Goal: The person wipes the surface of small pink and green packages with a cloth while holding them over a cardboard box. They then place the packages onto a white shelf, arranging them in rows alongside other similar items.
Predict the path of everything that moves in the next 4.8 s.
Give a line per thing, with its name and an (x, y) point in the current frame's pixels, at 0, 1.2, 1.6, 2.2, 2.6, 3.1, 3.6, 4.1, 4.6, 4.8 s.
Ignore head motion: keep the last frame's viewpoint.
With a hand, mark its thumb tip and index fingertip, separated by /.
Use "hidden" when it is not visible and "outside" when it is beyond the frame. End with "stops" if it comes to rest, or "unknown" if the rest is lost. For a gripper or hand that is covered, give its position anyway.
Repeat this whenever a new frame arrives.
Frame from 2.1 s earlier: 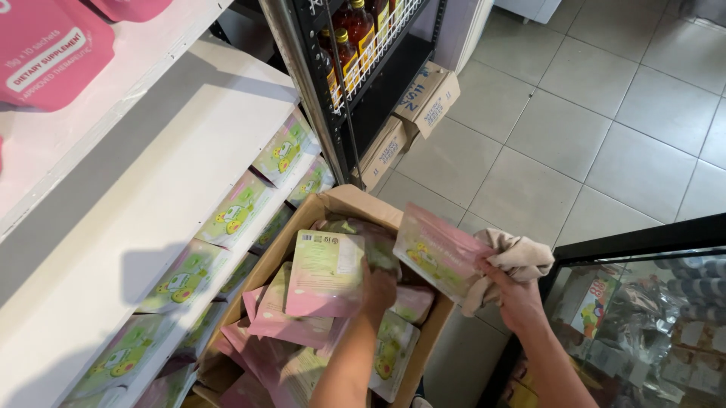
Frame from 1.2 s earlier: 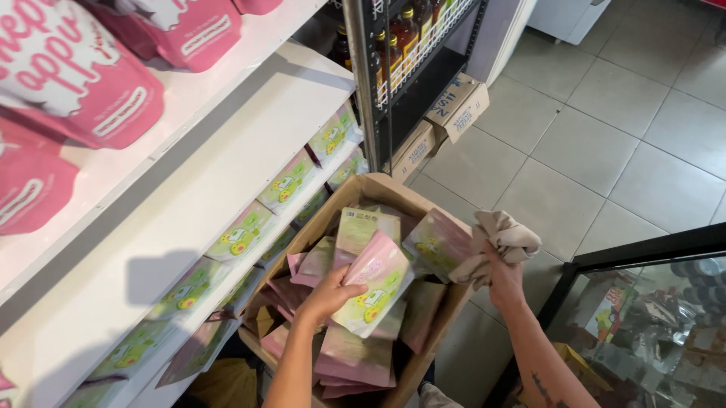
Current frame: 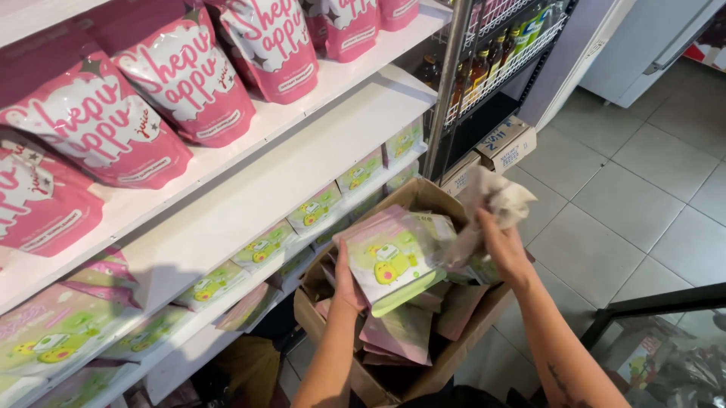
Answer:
beige cloth: (490, 210) (396, 271) (408, 253) (473, 259) (492, 278) (388, 266) (410, 240) (388, 287) (447, 247) (416, 274)
pink and green pouch: (392, 260) (398, 247) (411, 255) (413, 258) (436, 246) (403, 228) (410, 254) (398, 251) (410, 256) (424, 249)
left hand: (341, 242)/(379, 238) (367, 260)/(389, 250) (381, 261)/(404, 254) (386, 250)/(411, 250) (384, 230)/(391, 233) (388, 248)/(398, 238) (367, 248)/(395, 236) (370, 259)/(388, 238) (376, 254)/(410, 241) (397, 280)/(411, 253)
right hand: (484, 211)/(478, 206) (383, 310)/(387, 270) (381, 265)/(398, 233) (472, 258)/(457, 259) (488, 265)/(473, 263) (395, 298)/(384, 252) (392, 274)/(404, 256) (376, 330)/(370, 289) (418, 262)/(428, 257) (398, 312)/(397, 281)

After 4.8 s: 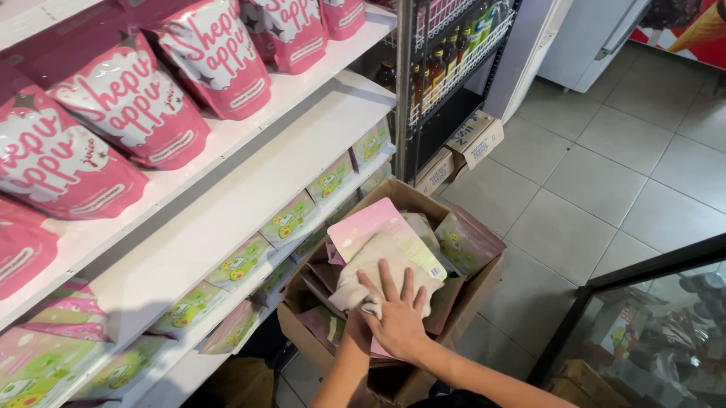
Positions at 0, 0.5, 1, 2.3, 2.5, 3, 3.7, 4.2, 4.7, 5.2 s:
beige cloth: (380, 272) (438, 209) (485, 219) (480, 265) (479, 253) (457, 185) (379, 224) (384, 241) (408, 277) (386, 264)
pink and green pouch: (383, 247) (425, 240) (464, 237) stops
pink and green pouch: hidden hidden (450, 303) (456, 294) (444, 289) (385, 224) (385, 254) (369, 242) (373, 236) (392, 232)
left hand: (360, 280)/(372, 252) (403, 229)/(412, 217) (464, 262)/(453, 229) (446, 289)/(451, 281) (448, 267)/(450, 266) (343, 201)/(369, 190) (357, 243)/(390, 237) (337, 240)/(368, 227) (341, 250)/(356, 233) (346, 247)/(386, 237)
right hand: (366, 311)/(363, 281) (425, 207)/(409, 232) (476, 242)/(479, 222) (476, 277)/(474, 273) (468, 271)/(464, 258) (434, 194)/(431, 182) (367, 247)/(381, 219) (381, 272)/(378, 230) (381, 309)/(355, 269) (361, 271)/(376, 232)

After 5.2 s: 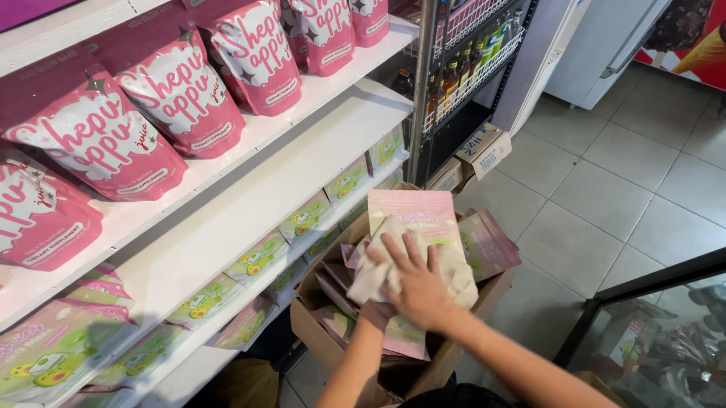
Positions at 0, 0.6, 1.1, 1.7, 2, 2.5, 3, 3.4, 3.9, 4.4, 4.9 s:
beige cloth: (411, 266) (426, 247) (375, 254) (445, 269) (466, 232) (394, 234) (377, 286) (407, 268) (459, 279) (491, 284) (475, 267)
pink and green pouch: (415, 236) (393, 246) (382, 228) (393, 234) (399, 242) (423, 249) (395, 239) (405, 234) (442, 291) (451, 301) (450, 322)
left hand: (367, 250)/(406, 241) (368, 251)/(397, 240) (383, 253)/(400, 250) (368, 250)/(389, 244) (341, 244)/(383, 229) (369, 251)/(395, 238) (355, 243)/(388, 234) (373, 244)/(402, 238) (440, 275)/(440, 273) (468, 318)/(473, 310) (433, 289)/(417, 268)
right hand: (386, 273)/(400, 235) (401, 259)/(416, 240) (383, 260)/(394, 219) (438, 239)/(428, 219) (459, 213)/(460, 208) (369, 253)/(375, 222) (366, 322)/(366, 273) (384, 283)/(377, 255) (478, 265)/(460, 267) (509, 260)/(498, 260) (490, 243)/(475, 249)

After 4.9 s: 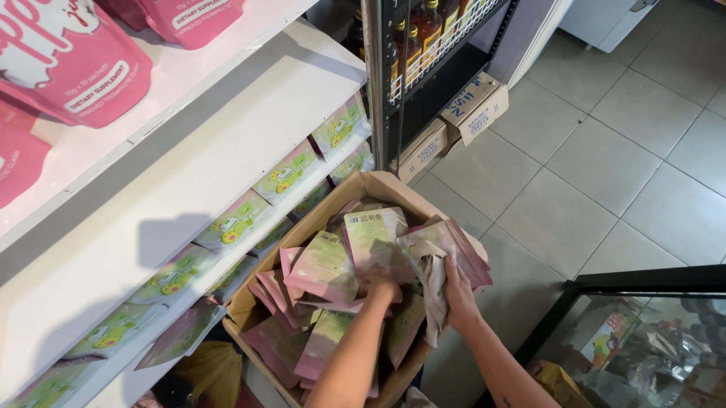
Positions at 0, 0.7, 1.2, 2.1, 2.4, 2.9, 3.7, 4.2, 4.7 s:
beige cloth: (432, 283) (452, 277) (362, 236) (317, 179) (255, 330) (279, 266) (290, 265) (269, 282) (352, 267)
pink and green pouch: (378, 243) (372, 235) (338, 241) (306, 293) (277, 283) (309, 308) (290, 302) (292, 283) (304, 288)
left hand: (393, 286)/(377, 260) (364, 229)/(364, 232) (337, 223)/(347, 222) (258, 295)/(293, 285) (221, 299)/(266, 287) (251, 300)/(287, 282) (245, 303)/(280, 282) (247, 294)/(287, 272) (240, 272)/(290, 260)
right hand: (452, 256)/(436, 258) (471, 249)/(453, 249) (360, 284)/(368, 231) (323, 209)/(328, 172) (271, 406)/(215, 358) (270, 294)/(283, 247) (295, 293)/(293, 246) (260, 297)/(255, 253) (343, 277)/(342, 269)

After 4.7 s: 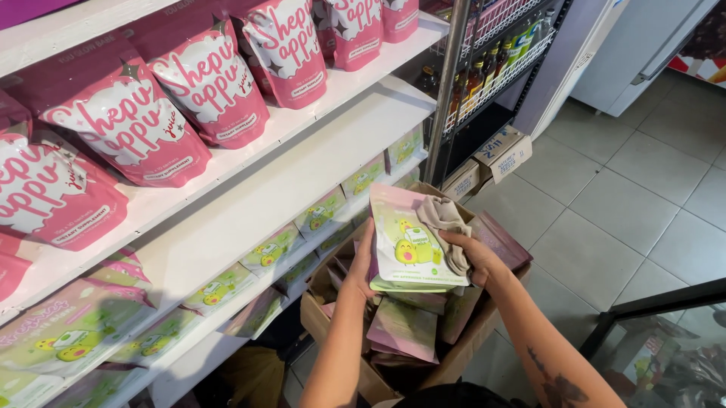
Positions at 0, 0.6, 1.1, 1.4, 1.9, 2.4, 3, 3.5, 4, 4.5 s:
beige cloth: (446, 229) (382, 226) (412, 221) (411, 240) (407, 211) (408, 237) (484, 278) (508, 254) (497, 254) (456, 259)
pink and green pouch: (414, 239) (377, 245) (387, 240) (398, 235) (391, 251) (411, 253) (464, 255) (483, 253) (483, 256) (498, 250)
left hand: (370, 225)/(398, 225) (367, 234)/(389, 214) (370, 236)/(391, 221) (361, 239)/(378, 220) (356, 248)/(382, 238) (371, 246)/(394, 230) (455, 264)/(436, 244) (469, 266)/(454, 249) (432, 288)/(420, 288) (431, 279)/(428, 278)
right hand: (442, 234)/(435, 234) (384, 235)/(395, 200) (419, 220)/(424, 209) (392, 265)/(386, 240) (405, 227)/(411, 201) (397, 245)/(402, 217) (485, 243)/(461, 253) (498, 266)/(499, 258) (502, 268)/(504, 246) (462, 272)/(466, 251)

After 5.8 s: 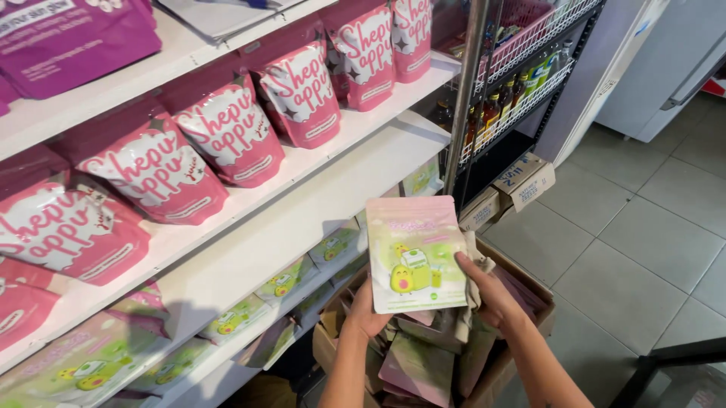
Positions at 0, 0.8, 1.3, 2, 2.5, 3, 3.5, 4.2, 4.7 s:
beige cloth: (472, 283) (414, 306) (443, 271) (422, 288) (492, 240) (505, 260) (391, 270) (439, 271) (412, 308)
pink and green pouch: (416, 254) (408, 240) (441, 258) (429, 248) (443, 256) (443, 243) (420, 244) (436, 273) (435, 264)
left hand: (380, 271)/(396, 266) (368, 271)/(389, 263) (390, 269)/(413, 263) (387, 260)/(406, 253) (409, 263)/(430, 257) (413, 259)/(408, 248) (365, 263)/(399, 254) (393, 269)/(411, 260) (380, 276)/(404, 266)
right hand: (464, 257)/(450, 262) (390, 325)/(376, 293) (395, 285)/(390, 251) (408, 308)/(405, 262) (483, 237)/(476, 242) (493, 260)/(490, 248) (413, 291)/(407, 252) (430, 302)/(426, 258) (411, 332)/(390, 287)

